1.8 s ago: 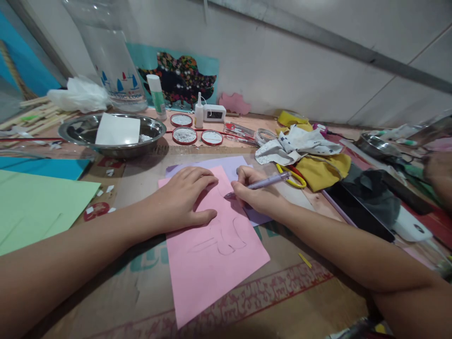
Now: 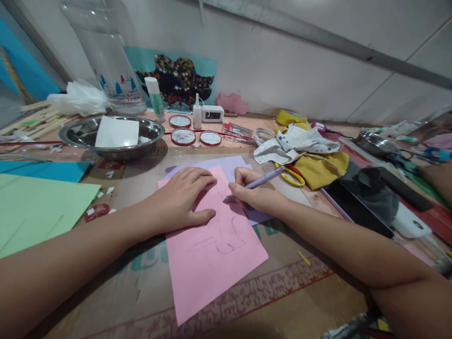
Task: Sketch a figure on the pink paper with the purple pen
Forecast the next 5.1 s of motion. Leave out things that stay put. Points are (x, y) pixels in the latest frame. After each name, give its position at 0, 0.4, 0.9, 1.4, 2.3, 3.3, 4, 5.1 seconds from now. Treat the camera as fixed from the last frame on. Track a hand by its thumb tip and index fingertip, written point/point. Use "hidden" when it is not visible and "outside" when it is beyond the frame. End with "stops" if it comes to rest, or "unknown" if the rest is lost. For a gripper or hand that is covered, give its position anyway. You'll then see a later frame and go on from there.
purple pen: (256, 183) (255, 184) (256, 184) (256, 184) (270, 173) (253, 209) (253, 184) (259, 188)
small grey eraser: hidden hidden hidden hidden hidden (226, 206) (232, 179) hidden
right hand: (225, 185)/(240, 190) (226, 189)/(239, 191) (225, 189)/(240, 192) (225, 187)/(240, 191) (238, 163)/(242, 171) (227, 212)/(221, 209) (231, 180)/(230, 178) (224, 191)/(240, 194)

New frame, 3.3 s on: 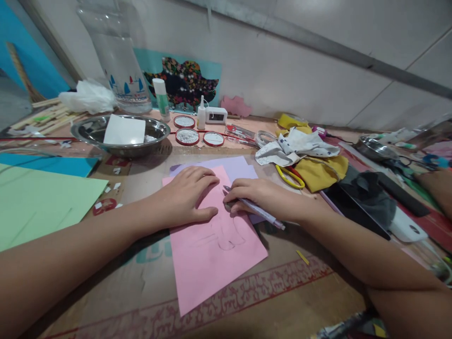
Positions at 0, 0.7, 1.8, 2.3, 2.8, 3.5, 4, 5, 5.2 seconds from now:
purple pen: (254, 208) (254, 185) (261, 188) (260, 187) (260, 186) (257, 187) (256, 186) (269, 176) (270, 172)
small grey eraser: (227, 205) (234, 179) hidden hidden hidden hidden hidden hidden hidden
left hand: (214, 211)/(218, 182) (215, 210)/(218, 183) (215, 210)/(218, 182) (216, 210)/(217, 181) (215, 210)/(217, 182) (215, 210)/(216, 183) (215, 210)/(217, 183) (214, 199)/(212, 172) (211, 192)/(209, 166)
right hand: (229, 211)/(223, 208) (233, 180)/(232, 178) (226, 190)/(242, 194) (228, 192)/(242, 194) (228, 192)/(242, 194) (229, 194)/(241, 195) (231, 197)/(245, 197) (239, 169)/(250, 179) (245, 161)/(247, 175)

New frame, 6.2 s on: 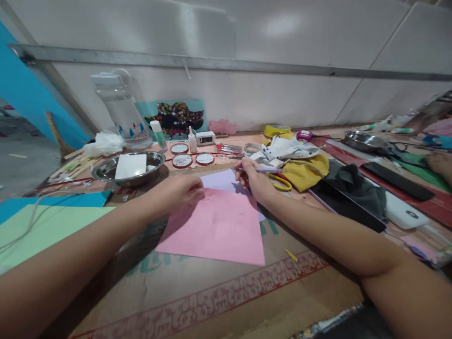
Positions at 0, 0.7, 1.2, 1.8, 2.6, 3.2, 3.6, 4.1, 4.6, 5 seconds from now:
purple pen: (257, 170) (259, 171) (240, 192) (240, 193) (252, 176) (240, 190) (239, 196) (237, 196) (239, 195) (240, 194)
pink paper sheet: (218, 222) (212, 216) (221, 243) (218, 245) (218, 239) (220, 246) (222, 251) stops
left hand: (204, 190)/(198, 196) (192, 190)/(191, 197) (201, 207)/(193, 217) (200, 208)/(192, 213) (199, 208)/(190, 216) (203, 209)/(194, 215) (203, 213)/(196, 218) stops
right hand: (240, 156)/(235, 168) (233, 166)/(237, 165) (206, 197)/(219, 195) (209, 195)/(222, 192) (231, 164)/(235, 176) (212, 195)/(225, 195) (209, 201)/(223, 200) (210, 202)/(223, 201) (213, 202)/(225, 201) (218, 200)/(227, 201)

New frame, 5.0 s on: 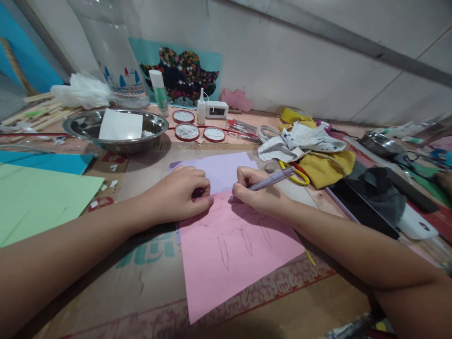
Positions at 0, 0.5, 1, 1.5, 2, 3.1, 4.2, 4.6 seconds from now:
purple pen: (263, 184) (265, 182) (265, 181) (287, 165) (275, 167) (277, 170) (266, 185) (265, 186)
pink paper sheet: (234, 244) (234, 244) (234, 244) (233, 236) (227, 219) (228, 216) (225, 231) (225, 230)
left hand: (213, 200)/(200, 203) (212, 199)/(201, 203) (212, 199)/(200, 203) (211, 197)/(201, 200) (206, 180)/(198, 184) (206, 179)/(198, 184) (201, 190)/(193, 195) (201, 190)/(193, 195)
right hand: (234, 187)/(246, 189) (236, 189)/(248, 190) (236, 191)/(248, 190) (252, 150)/(246, 160) (263, 166)/(264, 166) (267, 171)/(268, 174) (229, 187)/(243, 188) (229, 188)/(242, 189)

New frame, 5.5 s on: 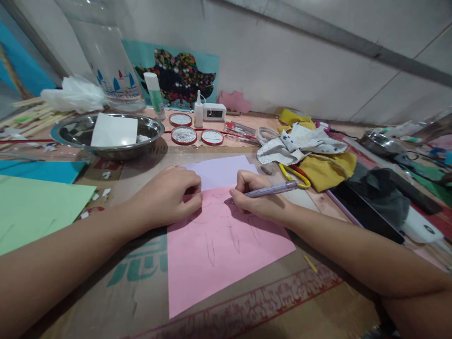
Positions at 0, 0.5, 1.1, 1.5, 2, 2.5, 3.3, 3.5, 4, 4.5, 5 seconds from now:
purple pen: (264, 191) (264, 190) (266, 187) (266, 186) (278, 181) (288, 168) (278, 173) (284, 156) (271, 169) (260, 195) (249, 190)
pink paper sheet: (223, 240) (223, 240) (223, 240) (223, 240) (225, 235) (231, 216) (230, 220) (230, 217) (229, 230) (228, 235) (228, 235)
small grey eraser: (267, 169) (267, 169) (267, 169) (267, 169) (267, 169) (267, 169) (267, 169) (267, 169) (267, 162) (239, 182) (227, 182)
left hand: (199, 197)/(190, 202) (199, 197)/(191, 202) (199, 197)/(191, 202) (199, 197)/(191, 202) (198, 195)/(191, 200) (200, 182)/(194, 187) (201, 179)/(200, 181) (201, 181)/(202, 183) (210, 195)/(207, 187) (214, 216)/(220, 210) (216, 214)/(225, 212)
right hand: (228, 192)/(242, 194) (229, 189)/(243, 191) (233, 185)/(246, 188) (235, 184)/(247, 187) (247, 164)/(248, 172) (269, 146)/(252, 155) (257, 152)/(256, 165) (265, 145)/(265, 151) (261, 167)/(265, 161) (238, 188)/(233, 181) (228, 188)/(223, 182)

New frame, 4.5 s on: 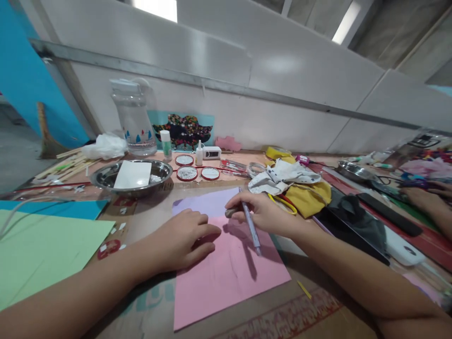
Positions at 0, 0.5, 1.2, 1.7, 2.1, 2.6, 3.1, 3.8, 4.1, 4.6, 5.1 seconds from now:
purple pen: (250, 223) (241, 219) (238, 232) (238, 233) (238, 235) (241, 234) (240, 232) (235, 234) (235, 232) (233, 236) (234, 236)
right hand: (232, 218)/(227, 212) (224, 218)/(220, 213) (226, 230)/(217, 231) (231, 226)/(219, 231) (230, 227)/(219, 233) (230, 230)/(220, 232) (226, 231)/(218, 231) (225, 227)/(214, 227) (225, 226)/(216, 227) (223, 228)/(216, 227) (221, 223)/(217, 221)

